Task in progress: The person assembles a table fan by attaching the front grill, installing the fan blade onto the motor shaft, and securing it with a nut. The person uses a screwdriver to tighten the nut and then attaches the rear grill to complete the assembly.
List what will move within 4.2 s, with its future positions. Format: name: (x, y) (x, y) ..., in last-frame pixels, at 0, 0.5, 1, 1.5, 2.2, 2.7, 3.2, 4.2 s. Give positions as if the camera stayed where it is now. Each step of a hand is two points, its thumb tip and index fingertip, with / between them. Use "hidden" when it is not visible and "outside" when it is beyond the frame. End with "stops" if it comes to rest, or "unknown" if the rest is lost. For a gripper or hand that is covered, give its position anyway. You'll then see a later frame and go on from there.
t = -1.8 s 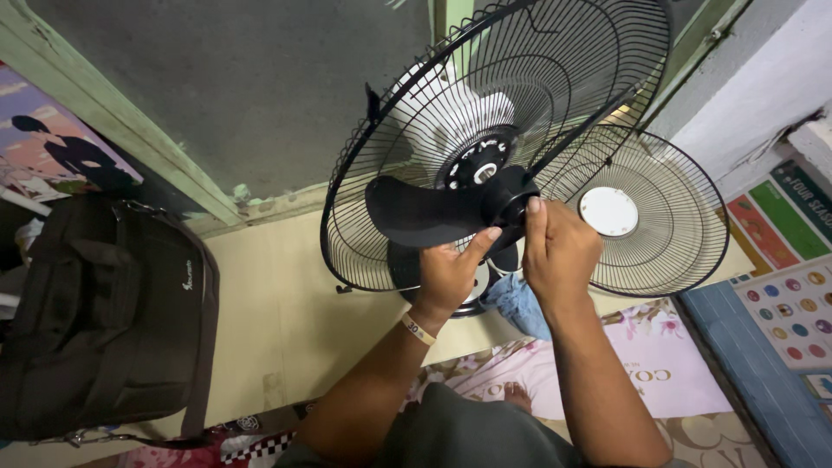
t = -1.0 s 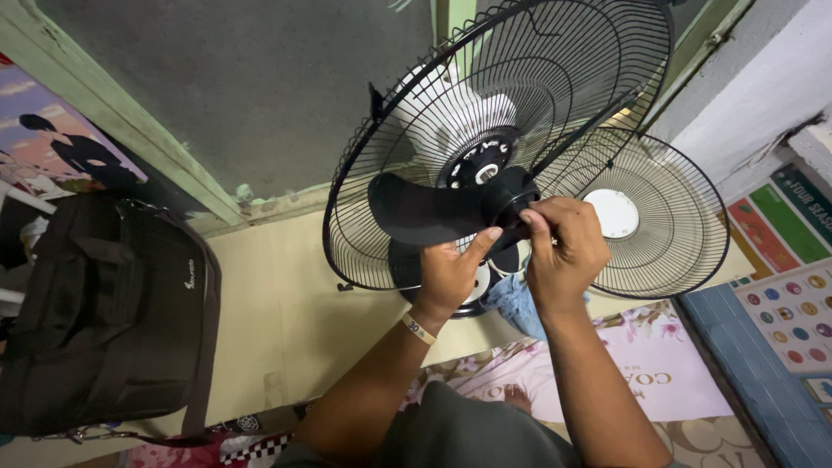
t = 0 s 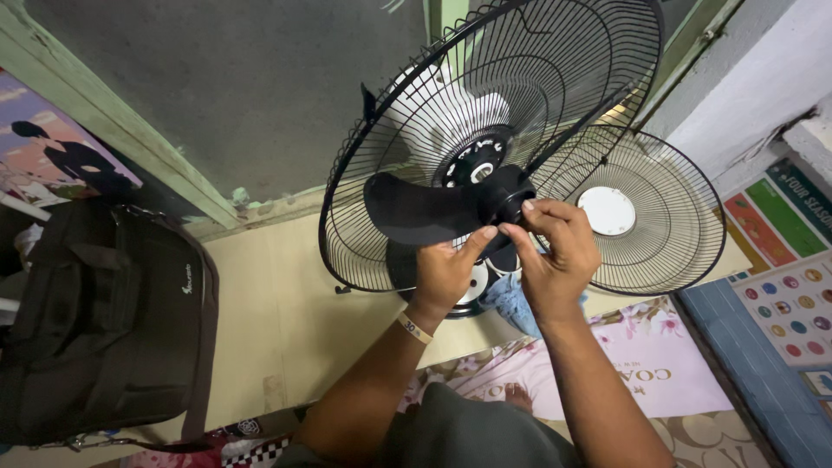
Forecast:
right hand: (504, 224)/(527, 210) (502, 227)/(525, 207) (505, 215)/(533, 216) (505, 217)/(533, 217) (507, 235)/(508, 215) (507, 226)/(524, 215) (504, 240)/(504, 226) (508, 231)/(509, 209)

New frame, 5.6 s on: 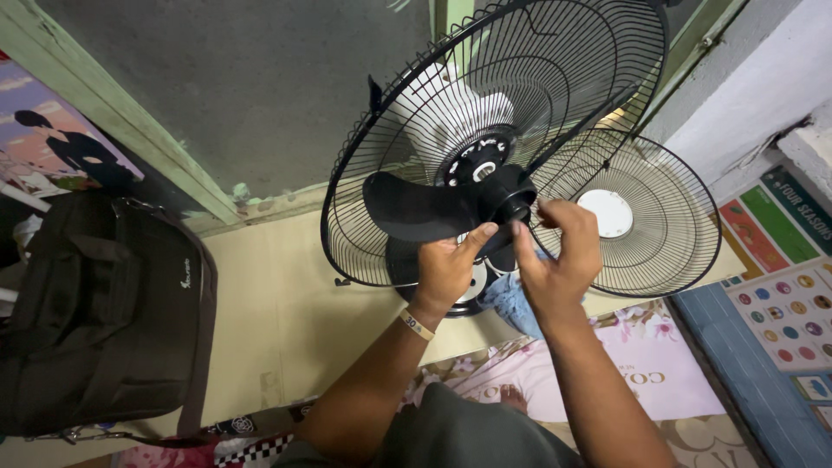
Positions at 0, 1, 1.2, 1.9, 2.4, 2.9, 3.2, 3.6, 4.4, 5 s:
left hand: (492, 227)/(490, 218) (492, 228)/(491, 215) (492, 226)/(488, 217) (494, 226)/(489, 220) (492, 227)/(490, 220) (490, 226)/(488, 228) (490, 226)/(487, 224) (492, 225)/(488, 217) (489, 226)/(483, 234) (491, 226)/(489, 217)
right hand: (515, 219)/(540, 202) (517, 218)/(540, 198) (507, 219)/(527, 200) (527, 220)/(544, 203) (504, 214)/(528, 200) (503, 221)/(519, 200) (507, 213)/(527, 201) stops

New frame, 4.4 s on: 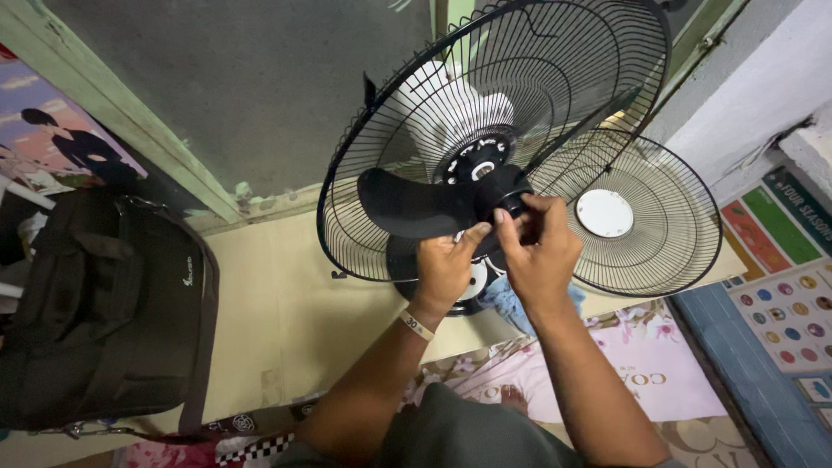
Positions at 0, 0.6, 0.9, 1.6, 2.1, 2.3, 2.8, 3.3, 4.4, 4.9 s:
black blade cap nut: (515, 207) (515, 205) (516, 205) (518, 205) (514, 207) (516, 205) (517, 207) hidden (504, 218) (500, 215)
black three-blade fan propeller: (491, 198) (492, 196) (493, 195) (496, 194) (492, 197) (493, 195) (495, 196) (448, 206) (492, 204) (487, 201)
left hand: (487, 224)/(480, 232) (489, 225)/(487, 215) (486, 225)/(484, 218) (490, 227)/(485, 225) (485, 229)/(481, 223) (488, 224)/(480, 230) (490, 227)/(485, 222) (483, 226)/(477, 210) (479, 230)/(464, 250) (459, 229)/(461, 234)
right hand: (500, 210)/(525, 202) (501, 208)/(527, 200) (496, 210)/(525, 198) (499, 212)/(529, 195) (495, 212)/(526, 203) (495, 214)/(528, 201) (502, 220)/(528, 205) (403, 223)/(404, 183) (546, 236)/(534, 215) (599, 268)/(584, 259)

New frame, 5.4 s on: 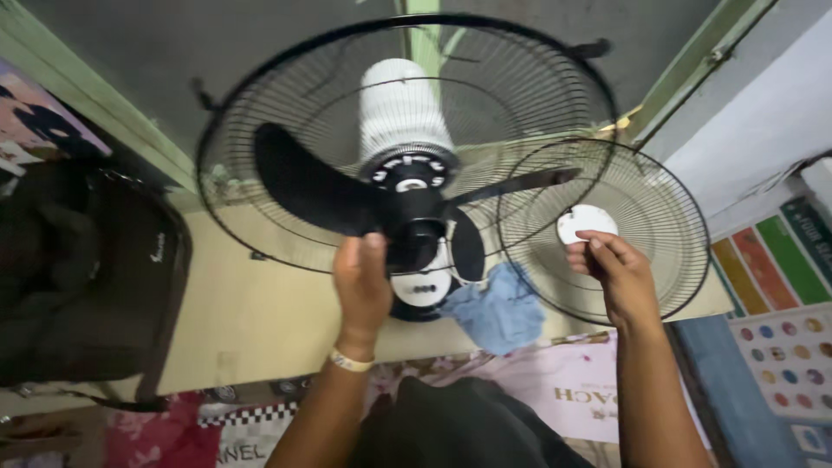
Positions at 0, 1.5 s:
left hand: (373, 236)/(383, 240) (590, 297)/(594, 286)
right hand: (595, 241)/(581, 236) (608, 256)/(610, 245)

